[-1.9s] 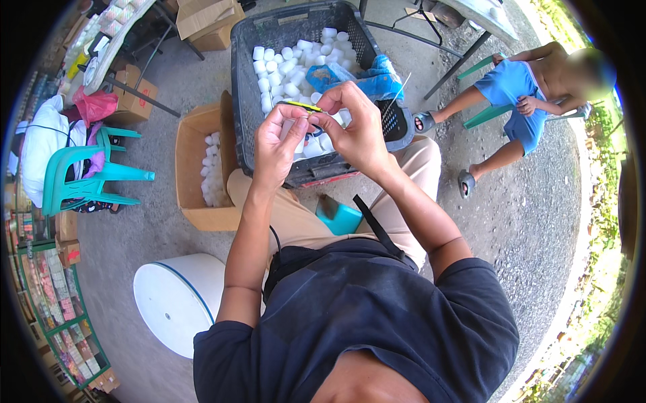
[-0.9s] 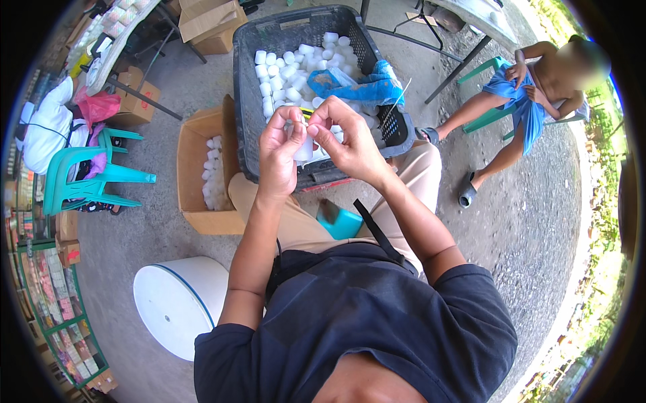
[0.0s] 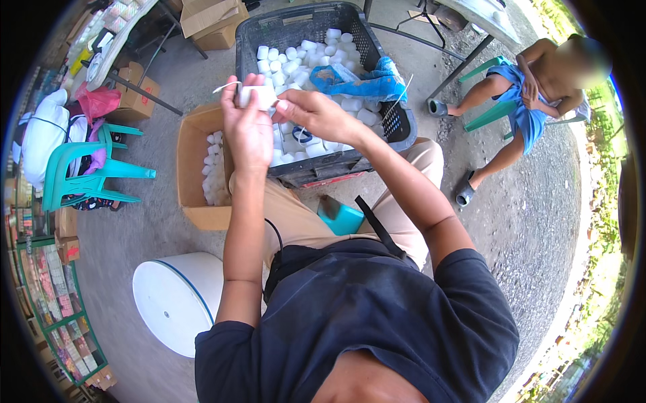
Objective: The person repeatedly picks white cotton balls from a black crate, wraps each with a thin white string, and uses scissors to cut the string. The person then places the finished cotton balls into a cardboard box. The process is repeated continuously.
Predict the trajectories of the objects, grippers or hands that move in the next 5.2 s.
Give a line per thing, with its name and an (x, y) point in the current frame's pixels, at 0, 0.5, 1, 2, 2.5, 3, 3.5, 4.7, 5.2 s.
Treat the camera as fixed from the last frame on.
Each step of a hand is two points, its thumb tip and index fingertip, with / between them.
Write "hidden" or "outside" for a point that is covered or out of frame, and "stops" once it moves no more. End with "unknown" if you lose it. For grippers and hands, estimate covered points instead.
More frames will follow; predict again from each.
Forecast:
white cylindrical ball: (256, 98) (227, 124) (235, 111) (235, 106) (293, 116) (302, 122) (299, 124) (226, 123) (209, 152)
blue-handled scissors: (301, 131) (301, 131) (306, 72) (304, 118) (361, 74) (392, 76) (382, 93) (312, 128) (353, 127)
thin white string: (280, 129) (259, 158) (282, 82) (270, 121) hidden hidden hidden (282, 136) (268, 152)
left hand: (245, 93)/(239, 78) (207, 129)/(223, 101) (212, 117)/(231, 96) (228, 112)/(243, 89) (295, 121)/(298, 107) (299, 126)/(312, 115) (301, 130)/(310, 117) (202, 130)/(231, 109) (181, 160)/(192, 147)
right hand: (280, 106)/(281, 108) (303, 126)/(303, 121) (316, 84)/(305, 67) (304, 128)/(297, 108) (343, 98)/(340, 52) (348, 112)/(346, 63) (340, 119)/(338, 79) (301, 125)/(302, 126) (340, 106)/(345, 97)

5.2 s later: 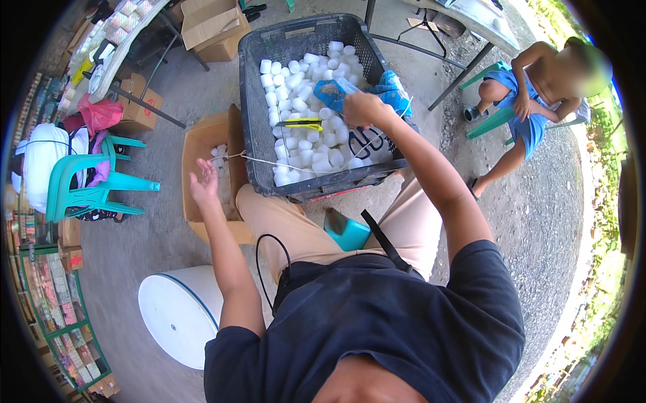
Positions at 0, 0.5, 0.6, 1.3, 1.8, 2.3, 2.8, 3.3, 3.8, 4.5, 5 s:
white cylindrical ball: hidden hidden hidden (330, 74) (326, 73) (307, 60) (323, 69) (319, 70) (293, 62) (293, 66) (303, 67)
blue patterned towel: (367, 97) (369, 80) (371, 82) (378, 86) (370, 85) (370, 78) (371, 85) (375, 96) (388, 100) stops
thin metal needle: (284, 139) hidden hidden hidden hidden hidden hidden hidden (315, 69) (330, 57) (328, 58)
left hand: (189, 169)/(200, 156) (333, 113)/(322, 105) (333, 111)/(322, 106) (315, 66)/(330, 77) (315, 69)/(327, 77) (301, 63)/(319, 63) (339, 74)/(314, 57) (330, 70)/(316, 59) (277, 58)/(298, 61) (276, 61)/(294, 61) (286, 58)/(303, 57)
right hand: (351, 119)/(355, 110) (350, 56)/(354, 58) (356, 49)/(357, 52) (331, 56)/(326, 65) (325, 55)/(320, 59) (329, 51)/(319, 46) (332, 51)/(323, 53) (326, 64)/(326, 64) (311, 70)/(309, 74) (322, 63)/(321, 61) (320, 63)/(322, 64)

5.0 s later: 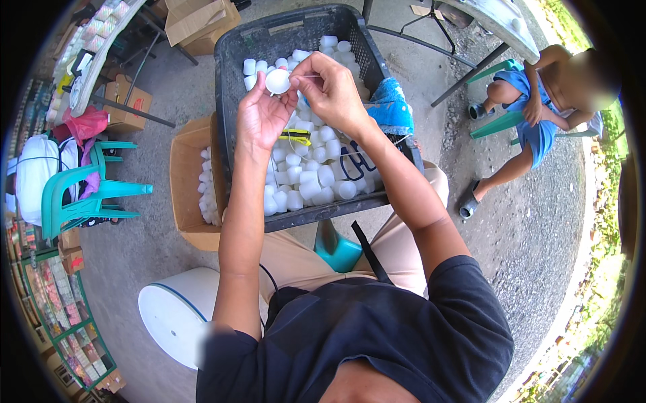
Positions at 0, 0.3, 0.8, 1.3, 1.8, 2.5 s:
white cylindrical ball: (278, 82) (280, 78) (280, 78) (280, 78) (223, 79) (211, 86)
thin white string: (273, 174) (273, 174) (273, 174) (273, 174) (273, 174) (265, 129)
thin metal needle: (302, 78) (300, 73) (308, 74) (306, 73) (326, 123) hidden
left hand: (256, 74)/(278, 68) (259, 73)/(273, 69) (265, 73)/(273, 68) (262, 73)/(272, 68) (203, 83)/(217, 75) (192, 91)/(208, 80)
right hand: (295, 79)/(297, 81) (302, 75)/(298, 75) (303, 77)/(298, 66) (305, 75)/(299, 65) (298, 95)/(302, 94) (277, 144)/(280, 141)

